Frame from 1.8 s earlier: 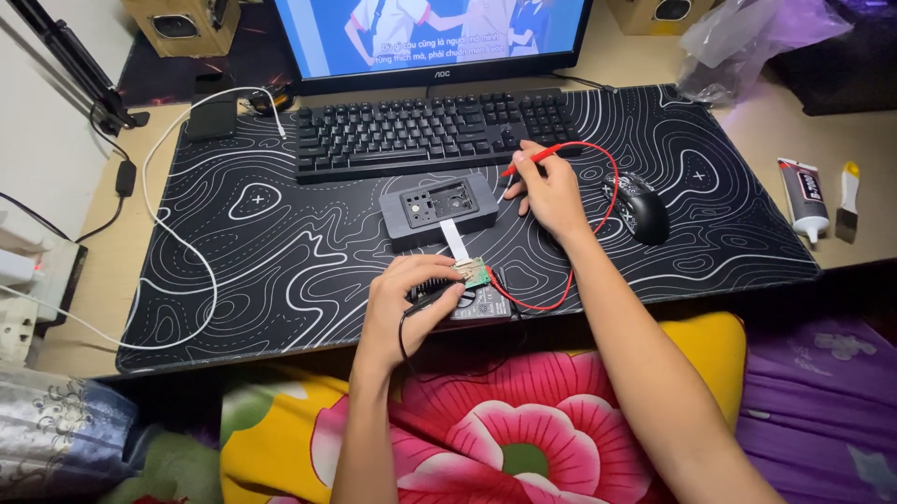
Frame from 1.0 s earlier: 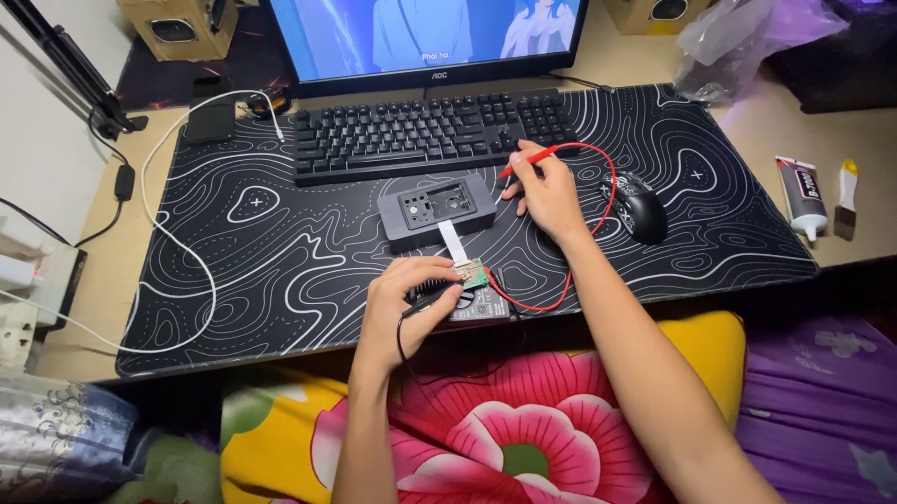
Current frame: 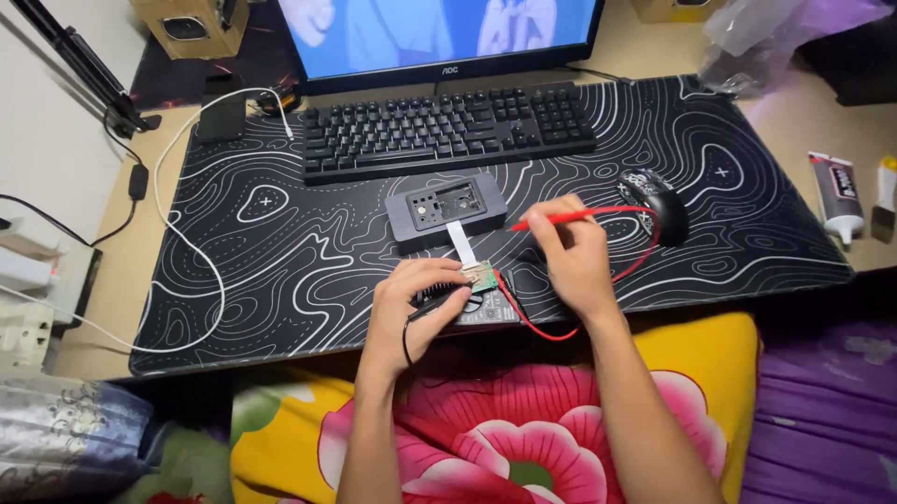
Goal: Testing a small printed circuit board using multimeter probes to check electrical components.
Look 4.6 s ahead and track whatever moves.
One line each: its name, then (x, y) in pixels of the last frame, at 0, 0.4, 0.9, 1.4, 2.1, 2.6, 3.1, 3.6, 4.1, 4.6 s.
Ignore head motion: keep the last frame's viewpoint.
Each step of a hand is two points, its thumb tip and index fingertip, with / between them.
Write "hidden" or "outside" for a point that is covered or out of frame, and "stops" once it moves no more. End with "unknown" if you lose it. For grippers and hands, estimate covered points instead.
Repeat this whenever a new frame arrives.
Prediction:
red multimeter probe: (552, 220) (519, 270) (522, 270) (512, 146) (518, 146) stops
right hand: (534, 213)/(523, 220) (485, 316)/(482, 264) (493, 331)/(487, 264) (511, 174)/(495, 148) stops

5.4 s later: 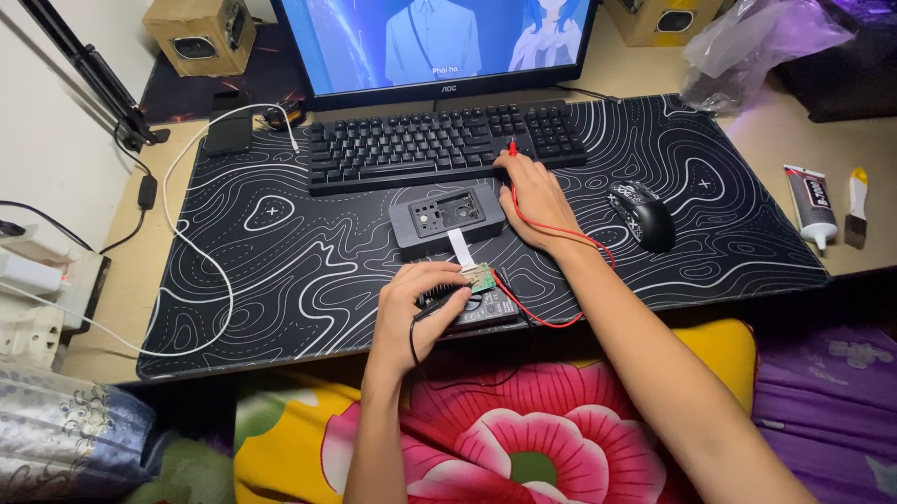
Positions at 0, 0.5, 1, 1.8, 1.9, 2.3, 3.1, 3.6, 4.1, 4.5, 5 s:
red multimeter probe: (513, 157) (550, 206) (521, 257) (517, 259) (517, 257) (513, 257) stops
right hand: (505, 190)/(495, 166) (521, 195)/(501, 197) (497, 259)/(490, 270) (491, 268)/(486, 267) (491, 265)/(487, 265) (490, 262)/(485, 263) stops

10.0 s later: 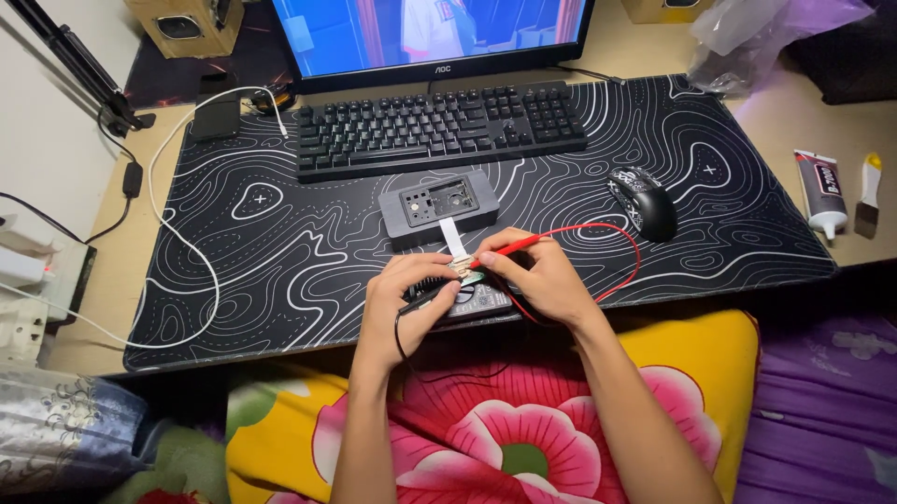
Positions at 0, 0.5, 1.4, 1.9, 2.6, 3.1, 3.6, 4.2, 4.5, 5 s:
red multimeter probe: (509, 249) (509, 248) (508, 247) (508, 248) (508, 246) (507, 247) (492, 236) (497, 239) stops
right hand: (481, 255)/(474, 257) (483, 254)/(475, 257) (482, 252)/(475, 256) (483, 253)/(475, 256) (482, 250)/(476, 254) (479, 254)/(472, 255) (466, 243)/(462, 253) (471, 244)/(467, 253) stops

